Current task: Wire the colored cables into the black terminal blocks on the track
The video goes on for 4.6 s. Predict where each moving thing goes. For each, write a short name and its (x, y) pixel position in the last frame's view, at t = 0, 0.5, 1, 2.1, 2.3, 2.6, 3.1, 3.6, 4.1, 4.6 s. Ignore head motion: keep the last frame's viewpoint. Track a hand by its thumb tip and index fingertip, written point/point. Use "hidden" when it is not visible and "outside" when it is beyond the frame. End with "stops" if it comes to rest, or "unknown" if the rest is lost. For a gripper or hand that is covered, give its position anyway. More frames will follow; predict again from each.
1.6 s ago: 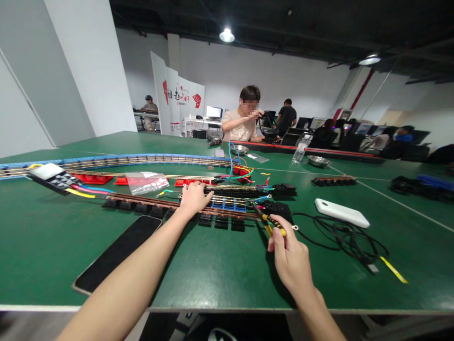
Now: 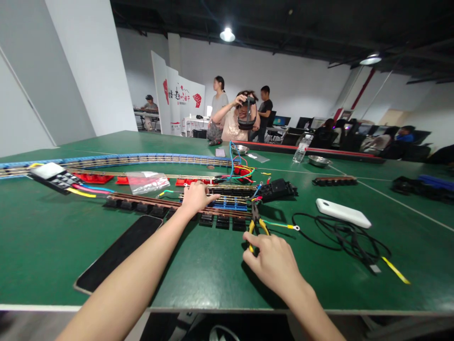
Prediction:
yellow-handled pliers: (256, 224) (256, 223) (264, 220) (275, 217) (302, 214) (290, 188) (285, 192) (282, 191) (279, 197) (271, 198)
black terminal block with wires: (275, 190) (273, 188) (278, 208) stops
black terminal block with wires: (291, 191) (291, 191) (291, 191) (291, 191) (291, 191) (291, 191) (291, 191) (287, 185) (288, 179) (282, 170)
right hand: (253, 248)/(243, 242) (253, 246)/(245, 243) (267, 224)/(260, 214) (276, 221)/(269, 213) (298, 213)/(290, 203) (290, 181)/(284, 184) (289, 184)/(281, 186) (286, 186)/(279, 186) (279, 191)/(273, 192) (274, 204)/(268, 201)

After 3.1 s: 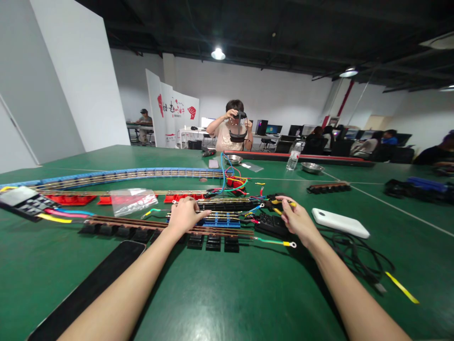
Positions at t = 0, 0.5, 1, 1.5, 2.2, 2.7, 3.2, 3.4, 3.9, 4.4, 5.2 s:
yellow-handled pliers: (279, 205) (275, 204) (274, 210) (266, 211) (266, 217) (274, 208) (275, 206) (273, 206) (274, 204) (277, 207) (287, 191)
black terminal block with wires: (276, 202) (277, 200) (277, 195) (271, 183) (271, 184) (274, 187) (278, 196) (278, 198) (278, 201) (280, 214) (280, 214)
left hand: (209, 210)/(197, 214) (210, 211)/(197, 213) (210, 211)/(198, 211) (210, 210)/(198, 206) (209, 210)/(198, 201) (209, 210)/(198, 202) (210, 210)/(198, 202) (210, 210)/(198, 205) stops
right hand: (282, 197)/(275, 197) (279, 198)/(273, 198) (273, 205)/(267, 204) (268, 218)/(262, 215) (263, 218)/(259, 212) (274, 202)/(271, 196) (279, 198)/(277, 201) (275, 198)/(277, 201) (281, 195)/(277, 201) (292, 194)/(285, 203) (291, 183)/(283, 184)

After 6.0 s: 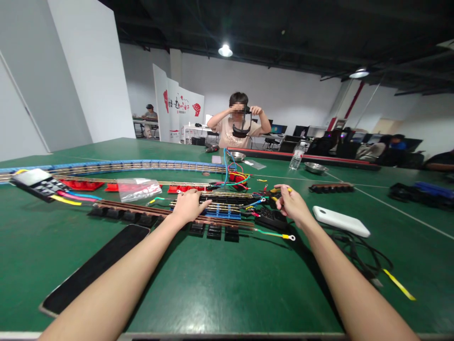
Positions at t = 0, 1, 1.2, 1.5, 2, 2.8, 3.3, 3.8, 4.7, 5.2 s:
yellow-handled pliers: (277, 193) (269, 178) (268, 180) (270, 188) (268, 193) (263, 197) (272, 194) (277, 192) (273, 196) (267, 199)
right hand: (279, 183)/(272, 188) (266, 168)/(267, 176) (265, 172)/(265, 179) (268, 185)/(263, 190) (269, 189)/(263, 192) (263, 197)/(257, 198) (264, 191)/(263, 193) (275, 187)/(272, 189) (273, 190)/(268, 189) (265, 203)/(260, 197)

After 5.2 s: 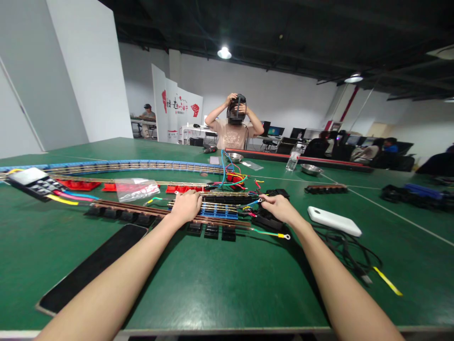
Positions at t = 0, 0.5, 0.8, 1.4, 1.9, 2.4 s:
yellow-handled pliers: (264, 200) (266, 201) (266, 200) (273, 195) stops
right hand: (262, 203)/(257, 198) (265, 210)/(259, 201) (267, 212)/(260, 204) (268, 191)/(264, 196) (281, 188)/(277, 194) (285, 189)/(282, 195)

